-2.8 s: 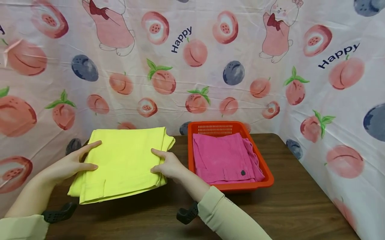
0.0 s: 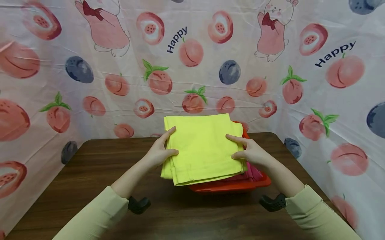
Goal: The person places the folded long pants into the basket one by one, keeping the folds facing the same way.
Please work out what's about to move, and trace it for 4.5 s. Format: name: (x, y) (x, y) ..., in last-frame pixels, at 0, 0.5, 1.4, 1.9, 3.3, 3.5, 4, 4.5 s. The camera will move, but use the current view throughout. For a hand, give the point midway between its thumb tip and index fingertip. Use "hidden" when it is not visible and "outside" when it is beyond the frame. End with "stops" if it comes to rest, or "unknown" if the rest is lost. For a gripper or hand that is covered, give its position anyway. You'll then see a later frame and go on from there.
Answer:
folded neon yellow pants: (203, 148) (213, 148) (223, 146) (226, 151) (225, 153) stops
left hand: (171, 139) (182, 139) (192, 138) (196, 142) (201, 152) (200, 153) unknown
right hand: (221, 145) (232, 146) (240, 145) (242, 149) (242, 147) (237, 151) (236, 159) (235, 160)

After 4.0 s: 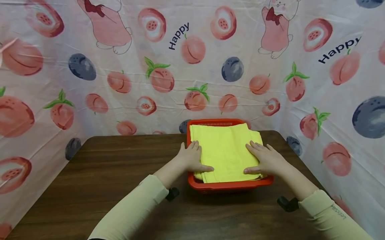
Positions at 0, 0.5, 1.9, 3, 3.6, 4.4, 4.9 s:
right hand: (237, 158) (237, 159) (222, 133) (221, 135) unknown

